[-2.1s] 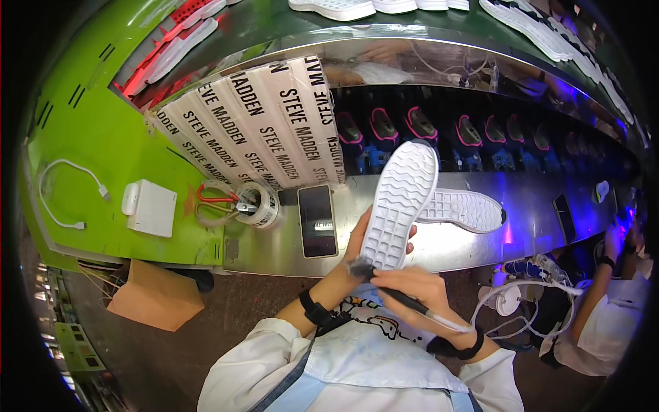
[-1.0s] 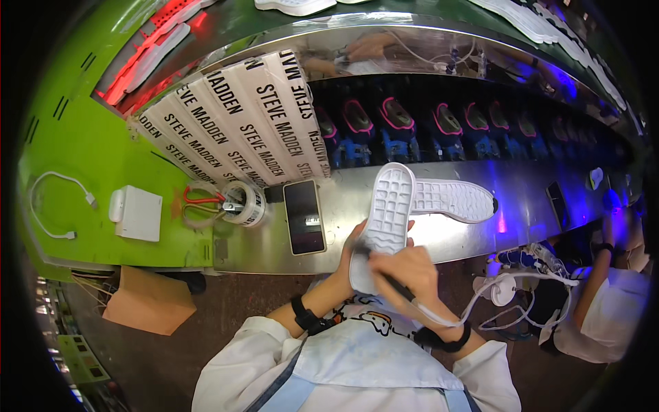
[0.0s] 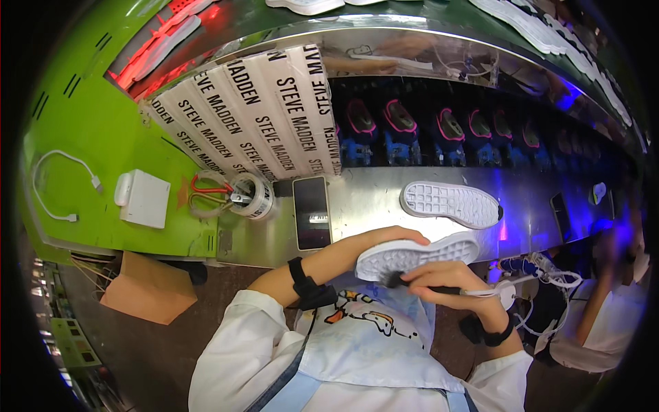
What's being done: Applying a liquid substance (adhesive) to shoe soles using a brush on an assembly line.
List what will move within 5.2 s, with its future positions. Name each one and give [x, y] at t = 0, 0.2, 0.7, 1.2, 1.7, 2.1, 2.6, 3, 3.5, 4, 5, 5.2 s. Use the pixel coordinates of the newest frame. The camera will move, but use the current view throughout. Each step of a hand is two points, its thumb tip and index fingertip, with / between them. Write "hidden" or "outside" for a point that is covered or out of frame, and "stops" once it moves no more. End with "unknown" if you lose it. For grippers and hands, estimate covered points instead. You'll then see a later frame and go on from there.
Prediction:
black glue brush with tube: [427, 286] [465, 261] [489, 240] [457, 263] [393, 288] [406, 291] [443, 260] [404, 282] [424, 285] [472, 259] [442, 275] [413, 270]
white shoe sole: [417, 256] [420, 227] [183, 34] stops
white shoe sole: [307, 4] [307, 4] [304, 3] [345, 149] [394, 210] [419, 253] [402, 223] [395, 211] [421, 234] [412, 243] [185, 34] [185, 34]
white shoe sole: outside outside outside outside outside outside outside outside outside outside [365, 192] [399, 229]
left hand: [423, 239]/[428, 255] [410, 198]/[429, 212] outside/[260, 1] [289, 154]/[336, 156] [373, 206]/[405, 205] [411, 226]/[423, 238] [382, 217]/[418, 219] [373, 205]/[409, 202] [401, 213]/[426, 226] [418, 222]/[429, 235] [324, 194]/[371, 197] [371, 222]/[401, 219]
right hand: [419, 293]/[415, 289] [473, 257]/[461, 264] [478, 249]/[488, 232] [454, 273]/[457, 252] [394, 279]/[391, 266] [401, 296]/[389, 286] [424, 263]/[423, 247] [398, 273]/[392, 262] [410, 283]/[405, 280] [458, 269]/[452, 267] [438, 278]/[437, 263] [410, 261]/[408, 248]

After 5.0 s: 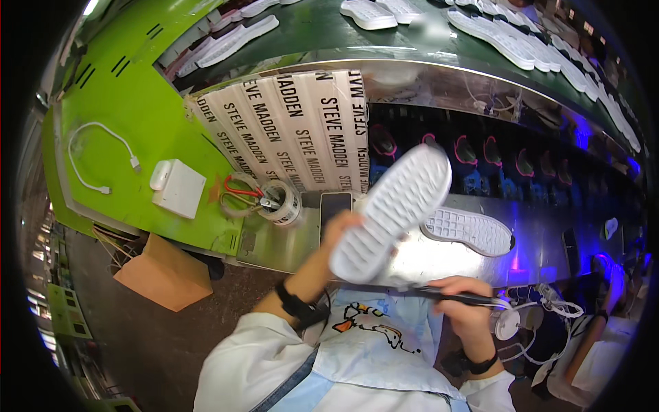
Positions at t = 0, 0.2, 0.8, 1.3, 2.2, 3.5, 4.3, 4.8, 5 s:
black glue brush with tube: [451, 296] [425, 290] [418, 295] [446, 289] [421, 299] [496, 270] [442, 249] [454, 257] [441, 253]
white shoe sole: [392, 211] [417, 250] [434, 261] [423, 254] [429, 233] [242, 48] stops
white shoe sole: [368, 13] [368, 13] hidden hidden hidden [327, 20] [417, 249] [428, 259] [412, 254]
left hand: [352, 211]/[394, 218] [390, 243]/[419, 243] [423, 246]/[436, 257] [401, 237]/[433, 244] [410, 224]/[440, 240] [312, 18]/[302, 25] [392, 273]/[397, 257] [335, 250]/[335, 232] [364, 246]/[381, 238]
right hand: [447, 298]/[448, 284] [423, 281]/[422, 270] [411, 313]/[402, 302] [439, 298]/[437, 283] [413, 298]/[406, 296] [488, 283]/[501, 269] [447, 262]/[444, 244] [459, 266]/[456, 251] [447, 263]/[445, 246]

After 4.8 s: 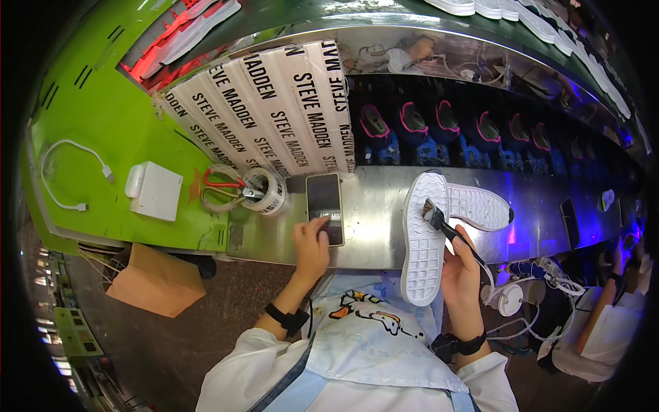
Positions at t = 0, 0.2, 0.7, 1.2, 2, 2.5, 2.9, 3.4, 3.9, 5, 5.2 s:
black glue brush with tube: [451, 233] [437, 230] [402, 286] [417, 292] [399, 288] [427, 284] [462, 288] [494, 230] [525, 231] [444, 214] [421, 260]
white shoe sole: [424, 239] [407, 234] [407, 205] [419, 270] [399, 217] [429, 228] [424, 251] [193, 33] stops
white shoe sole: outside outside outside outside outside outside outside outside [275, 6] [406, 212] [413, 208]
left hand: [324, 234]/[323, 215] [354, 227]/[372, 217] [375, 205]/[410, 206] [419, 251]/[425, 262] [381, 208]/[415, 201] [415, 205]/[441, 221] [439, 234]/[441, 244] outside [273, 34]/[259, 43] [382, 210]/[414, 207] [380, 203]/[414, 201]
right hand: [457, 242]/[452, 226] [445, 240]/[441, 222] [402, 282]/[397, 268] [413, 302]/[399, 292] [398, 284]/[392, 268] [414, 285]/[408, 277] [456, 287]/[451, 282] [485, 244]/[495, 224] [522, 251]/[525, 220] [444, 225]/[443, 207] [428, 251]/[426, 233]

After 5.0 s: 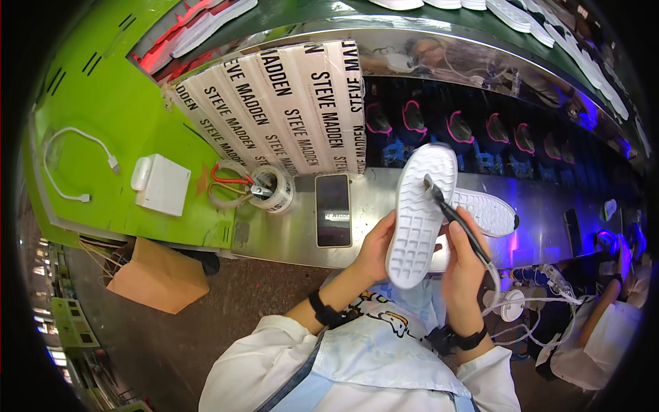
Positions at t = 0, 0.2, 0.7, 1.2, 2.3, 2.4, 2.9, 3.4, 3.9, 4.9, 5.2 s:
black glue brush with tube: [455, 218] [431, 265] [429, 279] [457, 264] [429, 285] [438, 296] [510, 257] [509, 247] [516, 249] [421, 303] [457, 263]
white shoe sole: [420, 216] [427, 213] [439, 233] [425, 237] [445, 239] [443, 255] [316, 59] [199, 30] stops
white shoe sole: [396, 3] [396, 3] [396, 3] [396, 3] [396, 3] [396, 3] [396, 3] outside [344, 79] [427, 269] [428, 236]
left hand: [393, 213]/[425, 210] [391, 205]/[425, 204] [418, 210]/[441, 226] [396, 223]/[428, 225] [428, 223]/[447, 238] [434, 232]/[447, 246] [333, 73]/[373, 70] outside [309, 75]/[323, 70] [429, 238]/[439, 250] [401, 214]/[438, 224]
right hand: [455, 230]/[454, 212] [438, 255]/[438, 237] [417, 291]/[408, 277] [444, 281]/[442, 264] [423, 293]/[416, 290] [428, 294]/[420, 289] [509, 264]/[497, 258] [500, 260]/[507, 238] [512, 262]/[514, 239] [416, 300]/[405, 289] [452, 277]/[450, 259]

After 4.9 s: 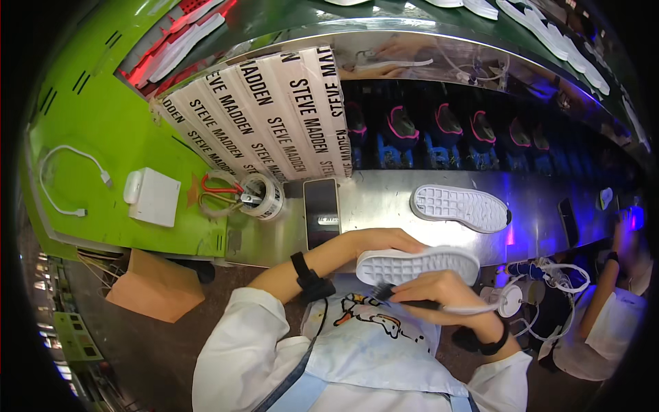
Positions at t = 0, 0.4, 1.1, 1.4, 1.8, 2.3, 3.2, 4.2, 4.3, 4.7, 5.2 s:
black glue brush with tube: [412, 300] [447, 258] [420, 260] [428, 281] [436, 290] [514, 251] [450, 213] [423, 271] [423, 267] [418, 282] [452, 262]
white shoe sole: [418, 266] [417, 233] [406, 207] [422, 219] [433, 245] [260, 28] [189, 38] stops
white shoe sole: outside outside outside outside outside outside [421, 223] [416, 221] [414, 221] [426, 232] [411, 234]
left hand: [419, 234]/[431, 246] [389, 212]/[428, 220] [385, 199]/[424, 201] [397, 207]/[432, 218] [437, 230]/[445, 234] [299, 62]/[330, 54] [397, 253]/[391, 253] [385, 212]/[416, 214] [388, 210]/[419, 213] [402, 203]/[424, 214] [385, 207]/[420, 222]
right hand: [408, 297]/[396, 286] [443, 272]/[439, 254] [407, 263]/[401, 255] [416, 277]/[410, 276] [424, 292]/[419, 287] [515, 257]/[504, 255] [458, 226]/[455, 207] [424, 260]/[420, 246] [420, 265]/[415, 252] [405, 289]/[393, 276] [436, 279]/[433, 263]

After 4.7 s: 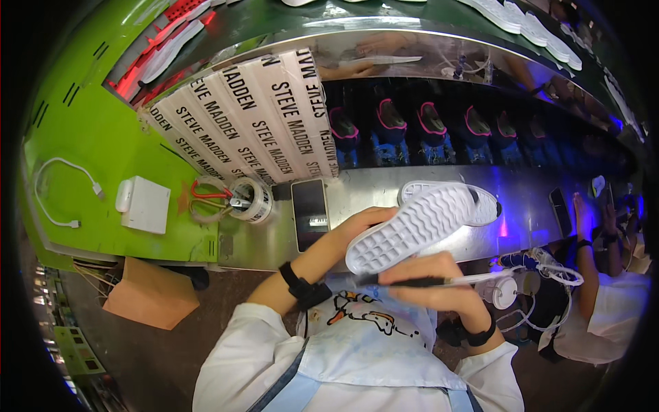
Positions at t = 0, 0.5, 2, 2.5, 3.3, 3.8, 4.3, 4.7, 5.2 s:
black glue brush with tube: [407, 281] [440, 259] [476, 245] [481, 231] [401, 280] [411, 277] [432, 259] [418, 251] [410, 280]
white shoe sole: [412, 231] [397, 233] [408, 225] [171, 51] stops
white shoe sole: outside outside outside [278, 3] [397, 224] [416, 227] [406, 234] [386, 216] [410, 219]
left hand: [388, 204]/[411, 214] [371, 209]/[407, 221] [405, 204]/[422, 216] [277, 4]/[253, 14] [371, 221]/[398, 218] [394, 208]/[420, 216] [373, 217]/[409, 221] [366, 205]/[399, 199] [393, 205]/[426, 219]
right hand: [394, 288]/[381, 276] [425, 277]/[420, 261] [467, 244]/[458, 249] [466, 240]/[480, 226] [393, 283]/[388, 273] [404, 290]/[391, 278] [432, 272]/[429, 257] [406, 250]/[405, 239] [404, 280]/[400, 279]

